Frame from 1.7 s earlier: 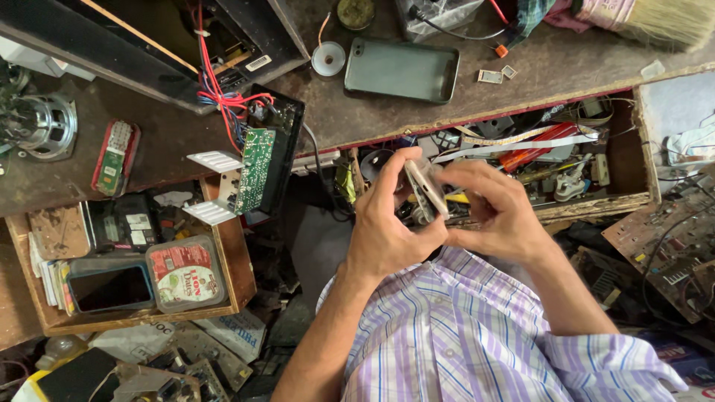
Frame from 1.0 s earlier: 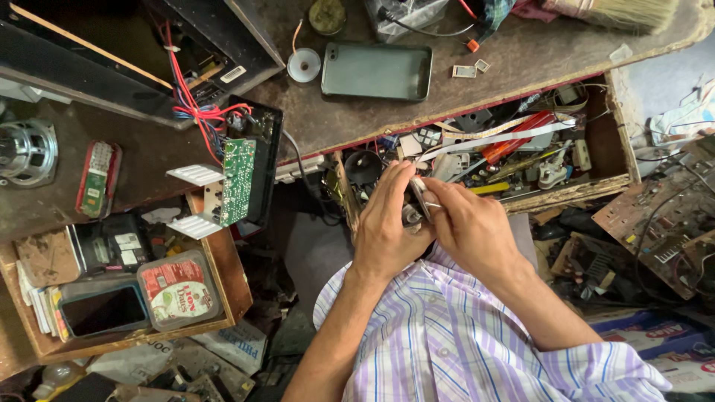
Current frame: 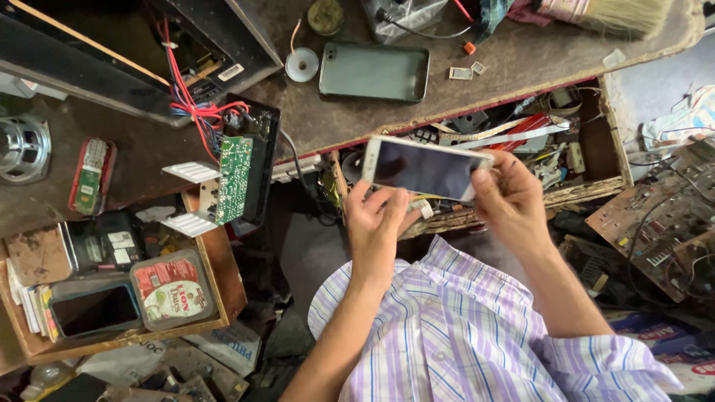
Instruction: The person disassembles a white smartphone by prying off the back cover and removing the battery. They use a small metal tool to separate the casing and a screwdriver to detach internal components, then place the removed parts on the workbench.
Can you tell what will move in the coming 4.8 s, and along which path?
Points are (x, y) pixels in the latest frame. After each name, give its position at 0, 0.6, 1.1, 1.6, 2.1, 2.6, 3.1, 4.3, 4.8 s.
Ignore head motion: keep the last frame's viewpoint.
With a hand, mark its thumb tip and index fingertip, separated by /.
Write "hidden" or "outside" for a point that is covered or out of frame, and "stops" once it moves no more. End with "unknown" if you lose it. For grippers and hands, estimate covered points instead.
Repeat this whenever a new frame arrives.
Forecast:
white smartphone: (427, 170) (397, 172) (396, 165) (398, 163) (400, 162) (399, 165) (388, 162) (387, 160) (401, 166)
rose-gold phone back cover: hidden (402, 169) (405, 161) (405, 158) (406, 158) (402, 162) (388, 160) (383, 158) (397, 163)
thin metal pry tool with yellow grip: hidden (504, 185) (486, 170) (484, 173) (462, 170) (486, 172) (453, 166) (445, 142) (475, 164)
left hand: (403, 195)/(378, 179) (390, 164)/(356, 164) (390, 157)/(355, 160) (390, 155)/(359, 160) (396, 153)/(366, 155) (389, 157)/(364, 160) (376, 151)/(366, 158) (398, 158)/(370, 153) (414, 169)/(371, 149)
right hand: (477, 173)/(471, 164) (533, 139)/(500, 157) (475, 172)/(485, 166) (471, 174)/(480, 172) (458, 182)/(457, 182) (466, 173)/(476, 169) (431, 168)/(442, 165) (425, 146)/(433, 141) (446, 160)/(456, 153)

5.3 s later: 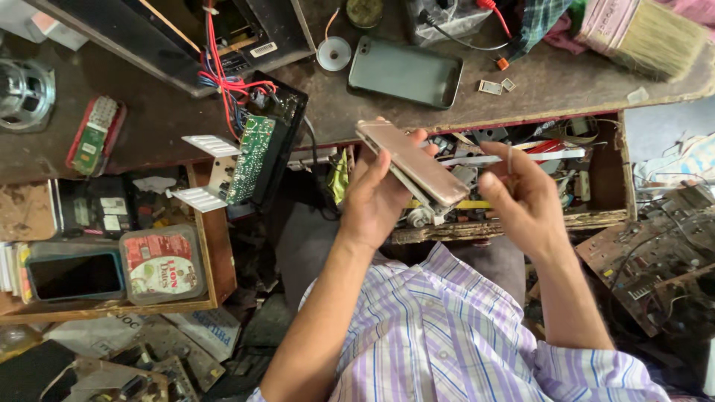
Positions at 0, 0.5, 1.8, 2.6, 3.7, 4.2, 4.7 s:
white smartphone: (409, 176) (416, 159) (387, 138) (396, 143) (413, 144) (415, 148) (427, 161)
rose-gold phone back cover: (413, 162) (444, 134) (479, 182) stops
black phone battery with yellow sticker: hidden (420, 177) (396, 164) (402, 159) (419, 159) (426, 176) (432, 203)
thin metal pry tool with yellow grip: (509, 162) hidden (392, 230) (506, 205) (464, 242) (459, 266) (452, 296)
left hand: (379, 154)/(391, 126) (386, 137)/(435, 122) (342, 126)/(397, 90) (348, 117)/(407, 98) (361, 126)/(431, 107) (366, 145)/(423, 101) (390, 199)/(440, 128)
right hand: (476, 182)/(480, 149) (450, 193)/(456, 149) (396, 236)/(406, 231) (482, 203)/(498, 196) (443, 219)/(461, 232) (559, 205)/(568, 202) (423, 260)/(439, 202)

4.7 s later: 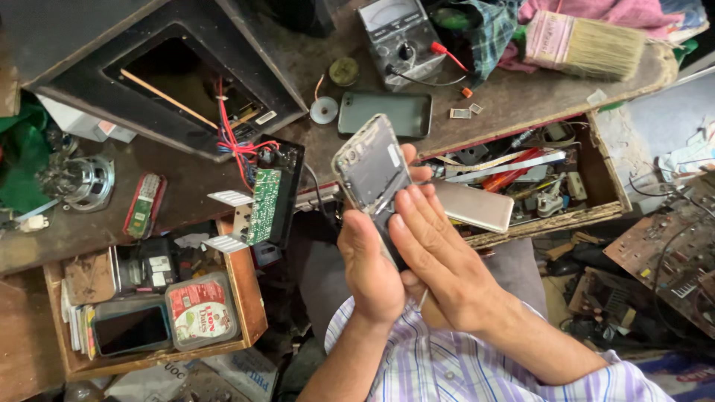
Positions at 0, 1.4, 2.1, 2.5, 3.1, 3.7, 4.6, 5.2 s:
white smartphone: (378, 184) (379, 195) (368, 175) (361, 172) (352, 172) (361, 167) (353, 139) (349, 143)
black phone battery with yellow sticker: (388, 218) (384, 215) (374, 191) (367, 186) (359, 185) (368, 183) (364, 154) (364, 155)
thin metal pry tool with yellow grip: (423, 297) (495, 241) (448, 210) (465, 207) (401, 221) (384, 220) (380, 200) (388, 189)
left hand: (347, 217)/(389, 158) (336, 194)/(392, 163) (330, 167)/(378, 144) (323, 166)/(363, 142) (311, 163)/(355, 140) (330, 156)/(368, 138) (331, 142)/(367, 125) (320, 141)/(352, 121)
right hand: (397, 270)/(398, 217) (506, 192)/(467, 223) (460, 202)/(449, 199) (453, 218)/(444, 197) (411, 229)/(399, 224) (396, 225)/(392, 228) (390, 205)/(386, 211) (395, 194)/(389, 204)

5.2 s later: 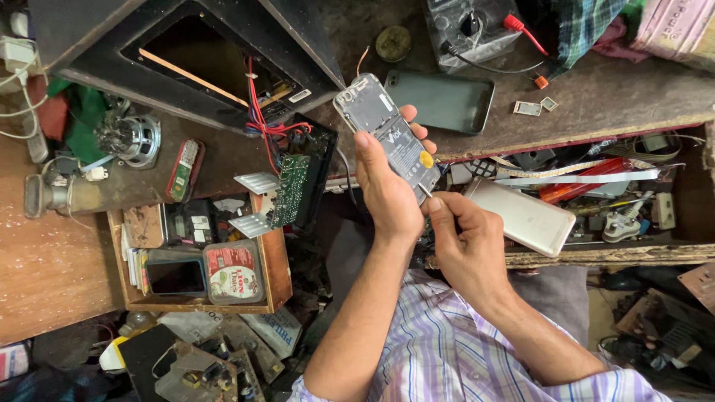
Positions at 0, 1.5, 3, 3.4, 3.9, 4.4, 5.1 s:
white smartphone: (389, 140) (454, 185) (437, 183) (438, 186) stops
black phone battery with yellow sticker: (404, 155) (456, 127) (438, 207) (437, 214) (438, 216) (439, 210) (440, 207)
thin metal pry tool with yellow grip: (428, 193) (502, 82) (459, 276) (454, 284) (453, 283) (458, 277) (460, 273)
left hand: (356, 137)/(398, 111) (398, 139)/(484, 153) (394, 161)/(467, 155) (396, 175)/(468, 161) (397, 171)/(469, 163) (396, 168)/(462, 157) (397, 165)/(461, 156)
right hand: (434, 201)/(427, 210) (469, 99)/(466, 90) (456, 240)/(458, 232) (449, 249)/(453, 241) (450, 248)/(453, 240) (453, 247)/(458, 235) (453, 242)/(457, 232)

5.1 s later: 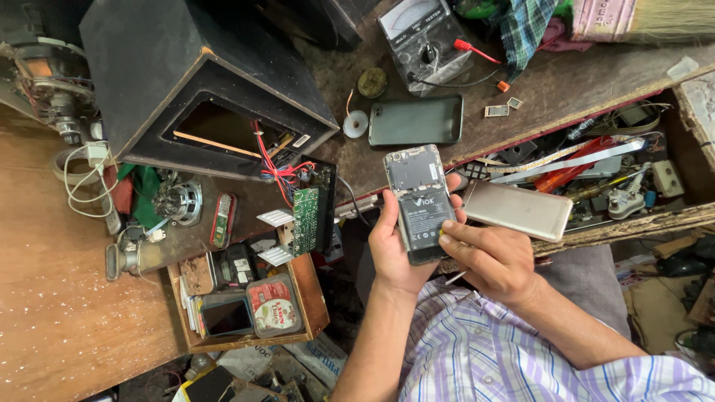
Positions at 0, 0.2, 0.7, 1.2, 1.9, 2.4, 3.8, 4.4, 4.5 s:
white smartphone: (421, 203) (419, 202) (419, 201) (413, 193) (415, 205) (383, 212) (452, 155) (448, 180) (452, 194)
black phone battery with yellow sticker: (427, 219) (423, 221) (424, 221) (417, 221) (422, 222) (391, 227) (458, 176) (472, 162) (472, 148)
thin metal pry tool with yellow grip: (457, 277) (452, 281) (465, 273) (446, 209) (457, 202) (562, 149) (525, 195) hidden hidden
left hand: (381, 189)/(436, 169) (379, 190)/(437, 172) (371, 192)/(428, 167) (374, 225)/(415, 168) (422, 227)/(424, 174) (383, 227)/(392, 175) (405, 140)/(468, 114) (408, 153)/(474, 146) (407, 162)/(478, 161)
right hand: (447, 249)/(445, 238) (453, 251)/(442, 241) (447, 251)/(449, 240) (415, 218)/(421, 200) (434, 201)/(433, 204) (525, 166)/(523, 168) (474, 209)/(509, 138) (503, 161)/(510, 142) (504, 135)/(500, 124)

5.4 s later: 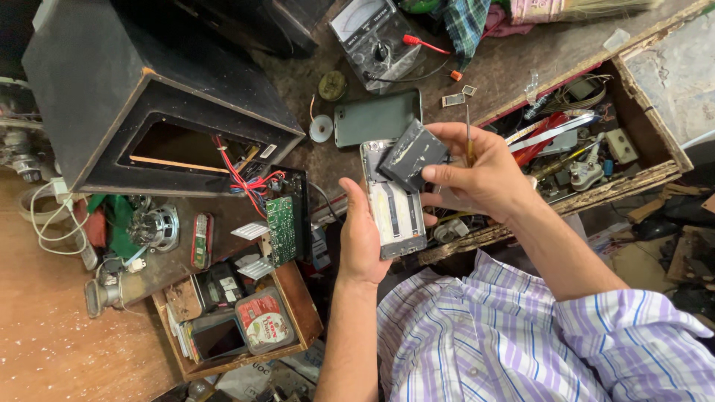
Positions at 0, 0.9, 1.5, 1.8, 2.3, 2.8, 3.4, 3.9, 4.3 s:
white smartphone: (392, 199) (391, 201) (388, 203) (387, 205) (381, 202) (386, 204) (387, 212) (414, 232) (415, 230)
black phone battery with yellow sticker: (413, 156) (415, 164) (410, 168) (411, 168) (404, 180) (395, 229) (396, 234) (414, 177) (407, 183)
thin metal pry tool with yellow grip: (469, 145) (454, 156) (450, 143) (445, 138) (466, 167) (425, 303) (431, 307) (432, 209) (433, 145)
left hand: (340, 180)/(409, 167) (344, 181)/(410, 169) (336, 186)/(401, 171) (333, 191)/(402, 171) (331, 188)/(396, 171) (336, 198)/(404, 178) (343, 213)/(405, 186) (361, 203)/(439, 207) (366, 201)/(439, 208)
right hand: (429, 172)/(424, 135) (417, 179)/(415, 135) (416, 155)/(412, 147) (418, 144)/(411, 147) (421, 188)/(420, 166) (406, 253)/(404, 250) (414, 263)/(412, 257) (415, 155)/(410, 144) (404, 160)/(397, 162)

